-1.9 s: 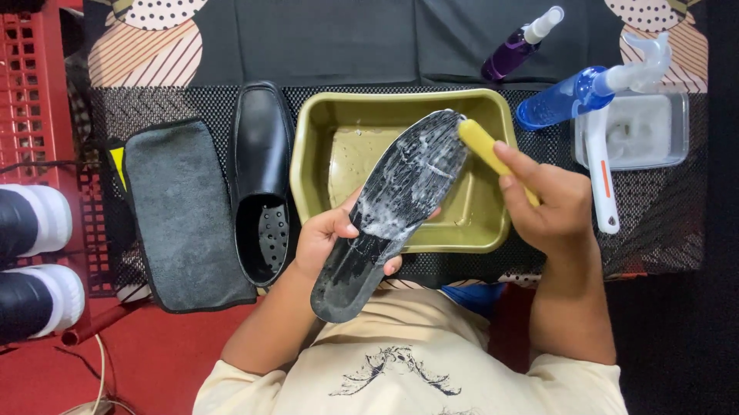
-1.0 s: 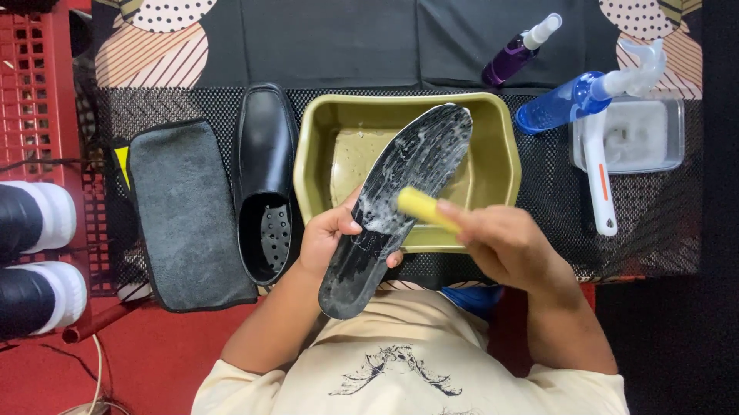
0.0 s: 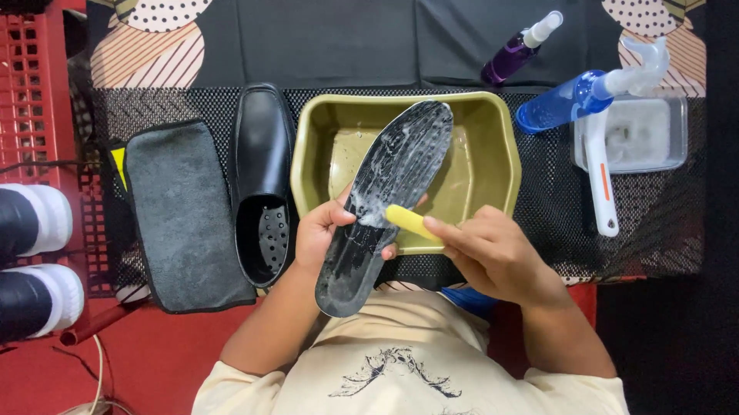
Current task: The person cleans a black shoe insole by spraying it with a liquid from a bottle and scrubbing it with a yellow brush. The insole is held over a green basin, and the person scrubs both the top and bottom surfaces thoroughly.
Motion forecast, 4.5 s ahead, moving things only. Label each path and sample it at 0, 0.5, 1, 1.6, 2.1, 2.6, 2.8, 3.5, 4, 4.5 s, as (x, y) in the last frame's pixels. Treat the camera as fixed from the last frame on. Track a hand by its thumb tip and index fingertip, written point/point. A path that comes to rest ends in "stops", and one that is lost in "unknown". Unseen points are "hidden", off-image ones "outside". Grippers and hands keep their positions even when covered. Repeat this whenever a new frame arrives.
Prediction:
yellow brush: (428, 229) (434, 228) (432, 228) (468, 165) (449, 187) (427, 213) (460, 166) (459, 173) (446, 178) (420, 207)
left hand: (356, 219)/(388, 159) (360, 218)/(393, 162) (356, 195)/(395, 178) (359, 180)/(410, 182) (360, 182)/(407, 178) (359, 187)/(392, 175) (362, 183)/(399, 169) (366, 187)/(396, 165) (364, 185)/(398, 166) (361, 187)/(388, 163)
right hand: (455, 236)/(431, 214) (465, 239)/(435, 212) (446, 237)/(437, 208) (463, 192)/(465, 160) (449, 207)/(446, 180) (443, 227)/(432, 196) (457, 197)/(458, 166) (459, 195)/(457, 166) (446, 202)/(445, 173) (426, 222)/(419, 194)

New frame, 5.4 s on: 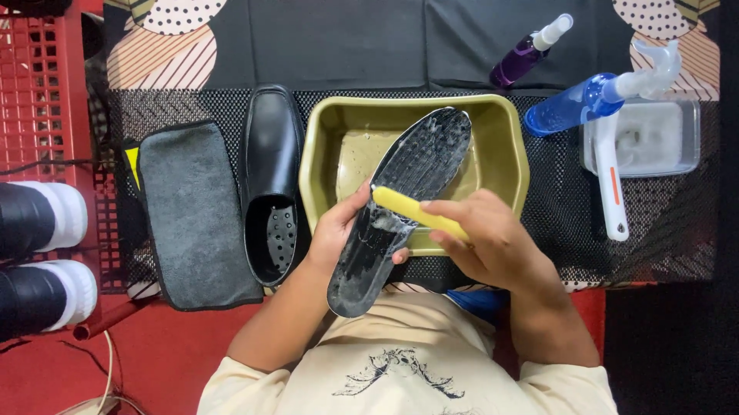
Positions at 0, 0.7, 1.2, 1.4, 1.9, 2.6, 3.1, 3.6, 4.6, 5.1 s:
black shoe insole: (396, 211) (394, 210) (398, 208) (398, 208) (398, 210) (397, 209) (395, 206) (397, 202) (389, 198) (387, 195)
yellow brush: (420, 212) (437, 180) (419, 204) (441, 176) (439, 181) (458, 161) (421, 201) (403, 247) (456, 192) (433, 227)
left hand: (369, 194)/(396, 175) (365, 188)/(389, 158) (368, 192)/(390, 162) (369, 188)/(391, 157) (371, 191)/(393, 160) (365, 183)/(394, 155) (360, 183)/(397, 180) (368, 178)/(419, 184) (353, 172)/(404, 182) (357, 162)/(414, 178)
right hand: (434, 228)/(424, 196) (443, 206)/(443, 177) (431, 224)/(422, 195) (448, 202)/(444, 171) (437, 206)/(438, 174) (462, 195)/(456, 167) (433, 222)/(419, 193) (423, 255)/(399, 234) (474, 217)/(460, 191) (463, 237)/(448, 218)

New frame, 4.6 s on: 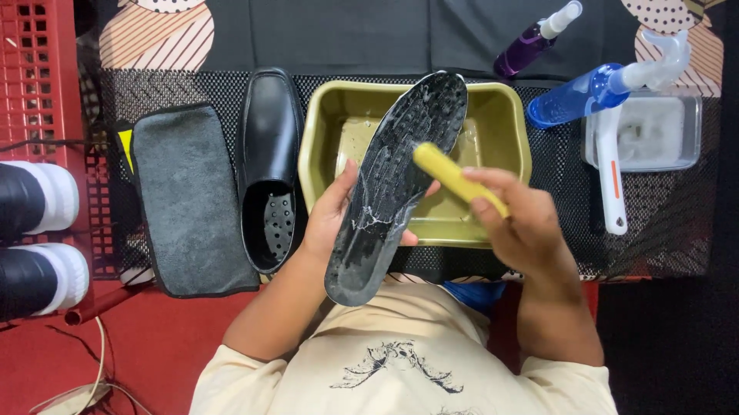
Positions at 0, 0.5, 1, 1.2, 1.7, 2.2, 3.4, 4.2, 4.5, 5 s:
yellow brush: (461, 181) (436, 217) (491, 157) (438, 211) (462, 192) (446, 196) (440, 178) (420, 203) (442, 192) (442, 185)
left hand: (356, 158)/(408, 169) (361, 148)/(418, 165) (356, 163)/(406, 170) (355, 157)/(407, 167) (355, 172)/(404, 183) (363, 177)/(410, 188) (365, 173)/(413, 171) (363, 173)/(406, 167) (360, 157)/(416, 154) (358, 151)/(416, 151)
right hand: (478, 208)/(464, 180) (466, 227)/(451, 208) (498, 195)/(490, 168) (463, 222)/(447, 203) (483, 211)/(470, 191) (470, 213)/(454, 192) (453, 199)/(446, 165) (444, 216)/(435, 186) (457, 213)/(444, 185) (466, 202)/(458, 175)

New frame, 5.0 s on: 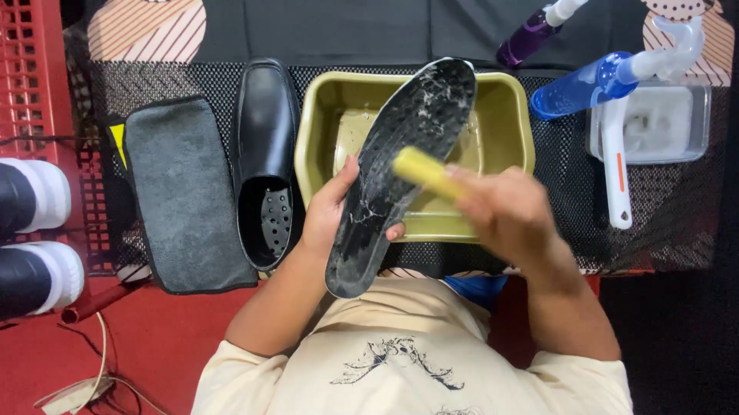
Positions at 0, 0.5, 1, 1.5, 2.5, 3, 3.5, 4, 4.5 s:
yellow brush: (442, 182) (476, 174) (438, 200) (503, 145) (445, 163) (497, 105) (461, 149) (418, 200) (434, 179)
left hand: (356, 148)/(415, 148) (347, 157)/(401, 149) (355, 158)/(398, 144) (351, 149)/(411, 149) (364, 166)/(410, 150) (369, 168)/(404, 135) (366, 170)/(400, 143) (355, 165)/(399, 155) (353, 153)/(411, 149)
right hand: (467, 199)/(458, 172) (484, 207)/(477, 178) (466, 210)/(460, 192) (504, 185)/(495, 154) (472, 184)/(469, 160) (499, 147)/(494, 113) (471, 186)/(469, 160) (447, 208)/(436, 183) (462, 185)/(447, 162)

